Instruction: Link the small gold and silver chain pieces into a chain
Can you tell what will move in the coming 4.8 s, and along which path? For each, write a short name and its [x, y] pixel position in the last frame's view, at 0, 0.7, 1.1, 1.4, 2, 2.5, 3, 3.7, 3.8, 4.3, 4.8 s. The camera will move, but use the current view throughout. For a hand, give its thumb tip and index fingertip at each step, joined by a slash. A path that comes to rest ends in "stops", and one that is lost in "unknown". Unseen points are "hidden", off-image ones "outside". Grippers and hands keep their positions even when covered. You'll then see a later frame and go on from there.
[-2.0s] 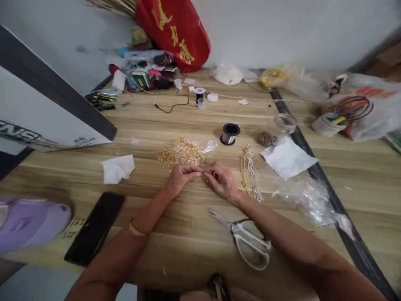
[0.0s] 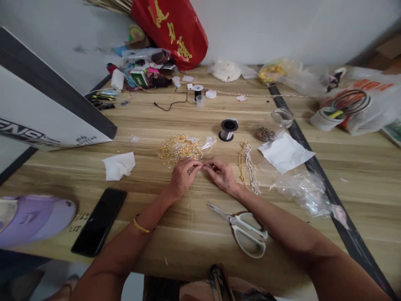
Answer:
left hand: [201, 166]/[202, 167] [206, 175]/[207, 177] [205, 176]/[207, 171] [208, 178]/[209, 179] [206, 180]/[207, 183] [205, 181]/[205, 181] [202, 173]/[200, 173] [201, 173]/[200, 173] [201, 173]/[200, 174] [202, 175]/[201, 173] [201, 176]/[202, 169]
right hand: [205, 168]/[202, 167] [214, 156]/[213, 159] [215, 155]/[215, 158] [215, 156]/[215, 159] [214, 158]/[213, 161] [213, 158]/[212, 160] [206, 167]/[204, 169] [205, 165]/[206, 169] [204, 166]/[205, 170] [202, 165]/[203, 170] [212, 158]/[212, 162]

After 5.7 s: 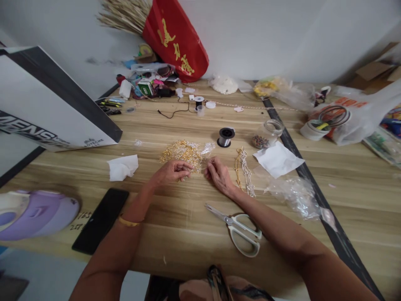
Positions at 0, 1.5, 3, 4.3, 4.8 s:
short gold and silver chain: [204, 167] [203, 170] [199, 175] stops
left hand: [191, 174]/[194, 170] [179, 180]/[182, 178] [172, 187]/[169, 189] [194, 175]/[195, 178] [195, 174]/[196, 177]
right hand: [209, 164]/[209, 168] [206, 170]/[204, 171] [201, 176]/[200, 177] stops

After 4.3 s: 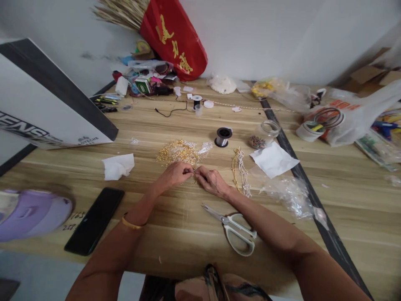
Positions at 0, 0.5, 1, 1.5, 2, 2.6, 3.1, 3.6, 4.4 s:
left hand: [191, 174]/[192, 177] [192, 174]/[192, 176] [192, 174]/[193, 177] [190, 171]/[191, 173] [180, 165]/[181, 165] [177, 171]/[178, 171] [179, 167]/[180, 169] [177, 170]/[179, 170] [176, 166]/[175, 167]

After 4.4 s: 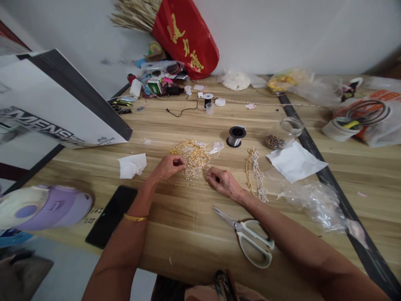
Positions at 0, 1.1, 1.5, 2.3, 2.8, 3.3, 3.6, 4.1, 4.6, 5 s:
tiny chain link piece: [185, 166] [187, 163] [188, 162] [192, 164] [194, 167] stops
left hand: [186, 167]/[185, 168] [188, 165]/[188, 165] [189, 163]/[188, 164] [195, 166]/[192, 166] [194, 170]/[195, 166] [192, 169]/[195, 165] [193, 170]/[196, 166] [194, 172]/[196, 167] [193, 170]/[194, 165] [194, 168]/[193, 165]

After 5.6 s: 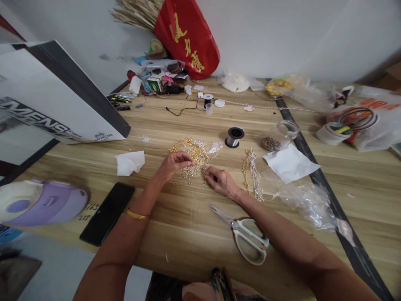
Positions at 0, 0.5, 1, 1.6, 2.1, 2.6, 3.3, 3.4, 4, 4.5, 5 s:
tiny chain link piece: [193, 162] [196, 162] [197, 162] [199, 162] [204, 167] stops
left hand: [193, 164]/[192, 161] [195, 166]/[194, 162] [196, 163]/[194, 161] [201, 165]/[198, 164] [207, 169]/[205, 171] [207, 170]/[205, 172] stops

